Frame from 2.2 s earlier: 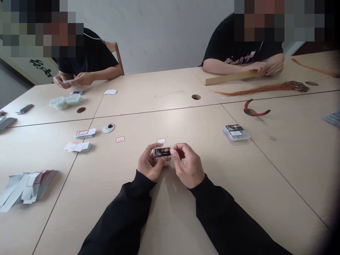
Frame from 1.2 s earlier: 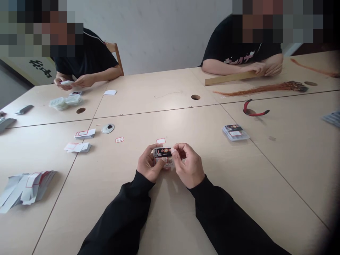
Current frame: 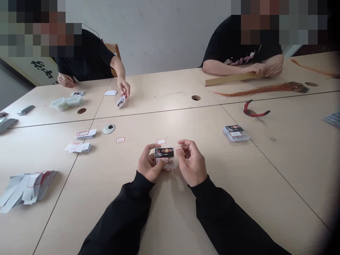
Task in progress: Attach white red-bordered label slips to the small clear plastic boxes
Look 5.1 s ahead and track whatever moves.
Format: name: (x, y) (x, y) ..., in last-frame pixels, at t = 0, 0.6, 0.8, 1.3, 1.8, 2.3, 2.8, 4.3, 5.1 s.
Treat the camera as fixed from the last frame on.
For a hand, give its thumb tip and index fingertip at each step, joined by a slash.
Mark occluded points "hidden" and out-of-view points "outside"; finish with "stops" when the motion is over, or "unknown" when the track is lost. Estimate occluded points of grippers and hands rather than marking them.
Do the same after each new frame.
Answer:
small clear plastic box with black card: (164, 157) (163, 155) (163, 154) (163, 154) (177, 145) (239, 130) stops
small clear plastic box with black card: (121, 102) (121, 102) (121, 102) (121, 102) (121, 102) (121, 102) (121, 102) (121, 102) (124, 142)
left hand: (169, 158)/(160, 148) (166, 157)/(158, 146) (162, 159)/(158, 145) (159, 158)/(157, 144) (159, 148)/(158, 140) (161, 149)/(160, 143) (163, 151)/(161, 143) (144, 148)/(147, 146) (133, 152)/(132, 147)
right hand: (178, 148)/(178, 144) (168, 151)/(169, 148) (169, 152)/(169, 149) (169, 153)/(168, 148) (189, 141)/(185, 140) (256, 127)/(254, 126) (231, 137)/(251, 126) (144, 121)/(142, 116) (140, 142)/(135, 133)

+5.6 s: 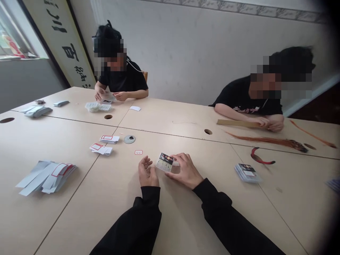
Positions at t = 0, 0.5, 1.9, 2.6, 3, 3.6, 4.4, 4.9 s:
small clear plastic box with black card: (165, 163) (186, 171) (191, 180) (196, 188) stops
white red-bordered label slip: hidden hidden hidden (103, 149) (99, 149) (184, 172) (190, 167) (194, 165)
left hand: (154, 166)/(148, 157) (187, 177)/(173, 160) (176, 173)/(172, 160) (106, 156)/(103, 149) (97, 151)/(97, 148) (176, 167)/(177, 168) (119, 149)/(93, 137) (115, 148)/(94, 134)
right hand: (167, 173)/(169, 157) (188, 183)/(192, 162) (197, 173)/(192, 177) (197, 175)/(190, 176) (195, 175)/(190, 176) (193, 176)/(188, 172) (199, 171)/(196, 173) (203, 169)/(199, 170)

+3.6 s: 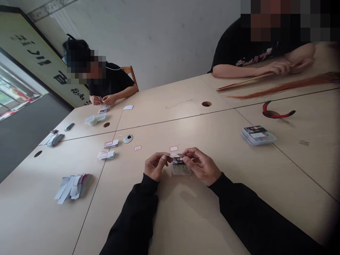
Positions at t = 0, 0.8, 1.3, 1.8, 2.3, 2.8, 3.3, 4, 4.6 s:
white red-bordered label slip: (176, 157) (184, 149) (187, 146) (185, 153) (193, 166) (189, 160) (189, 156) (189, 154) (185, 153)
left hand: (166, 154)/(170, 155) (119, 152)/(94, 149) (115, 152)/(94, 147) (178, 155)/(174, 148) (184, 161)/(185, 160) (178, 158)/(178, 161) (177, 157)/(176, 160) (182, 160)/(182, 163) (182, 160)/(183, 164)
right hand: (184, 158)/(182, 155) (192, 151)/(192, 153) (195, 148)/(194, 150) (195, 149)/(193, 148) (190, 155)/(186, 151) (187, 156)/(186, 157) (186, 157)/(186, 161) (187, 156)/(186, 162) (186, 155)/(189, 151)

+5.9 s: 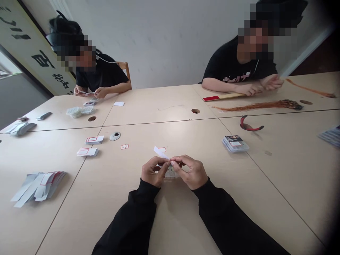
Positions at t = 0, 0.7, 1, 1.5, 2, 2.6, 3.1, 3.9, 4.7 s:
white red-bordered label slip: (162, 154) (162, 155) (162, 154) (161, 154) (162, 154) (164, 153) (174, 154) (174, 156) (171, 157)
left hand: (170, 162)/(169, 163) (170, 163)/(171, 165) (170, 163)/(171, 165) (168, 163)/(171, 164) (169, 164)/(170, 165) (168, 165)/(169, 167) (168, 163)/(168, 164) (168, 162)/(168, 159) (169, 161)/(164, 153)

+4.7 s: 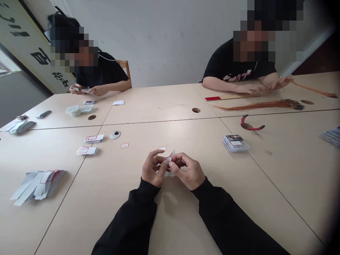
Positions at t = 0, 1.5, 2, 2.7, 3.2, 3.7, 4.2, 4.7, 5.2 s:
small clear plastic box with black card: (169, 171) (169, 171) (169, 171) (169, 171) (169, 171) (167, 167) (165, 158) (165, 158) (167, 162)
white red-bordered label slip: (172, 157) (176, 157) (177, 160) (178, 161) (181, 162) (185, 158) (188, 155) stops
left hand: (169, 160)/(164, 152) (167, 159)/(163, 152) (170, 160)/(164, 152) (170, 160)/(168, 161) (171, 160)/(169, 161) (164, 161)/(161, 155) (168, 169)/(159, 152) (167, 158)/(157, 151) (168, 158)/(162, 153)
right hand: (171, 163)/(171, 163) (172, 160)/(173, 162) (171, 160)/(170, 160) (172, 159)/(171, 161) (172, 160)/(171, 162) (175, 156)/(175, 158) (178, 153)/(179, 153) (179, 152)/(179, 152) (182, 154)/(181, 154)

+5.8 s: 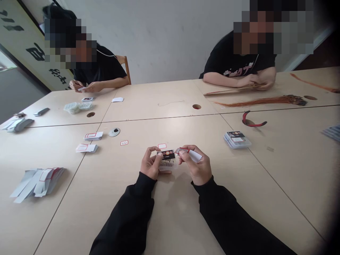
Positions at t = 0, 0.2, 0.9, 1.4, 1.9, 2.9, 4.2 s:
white red-bordered label slip: (191, 154) (190, 154) (178, 161) (177, 162) stops
left hand: (165, 152)/(159, 151) (163, 151)/(158, 150) (163, 159)/(161, 148) (164, 159)/(162, 149) (165, 157)/(162, 149) (168, 161)/(163, 149) (170, 160)/(163, 150)
right hand: (181, 150)/(181, 151) (180, 151)/(180, 152) (171, 159)/(170, 158) stops

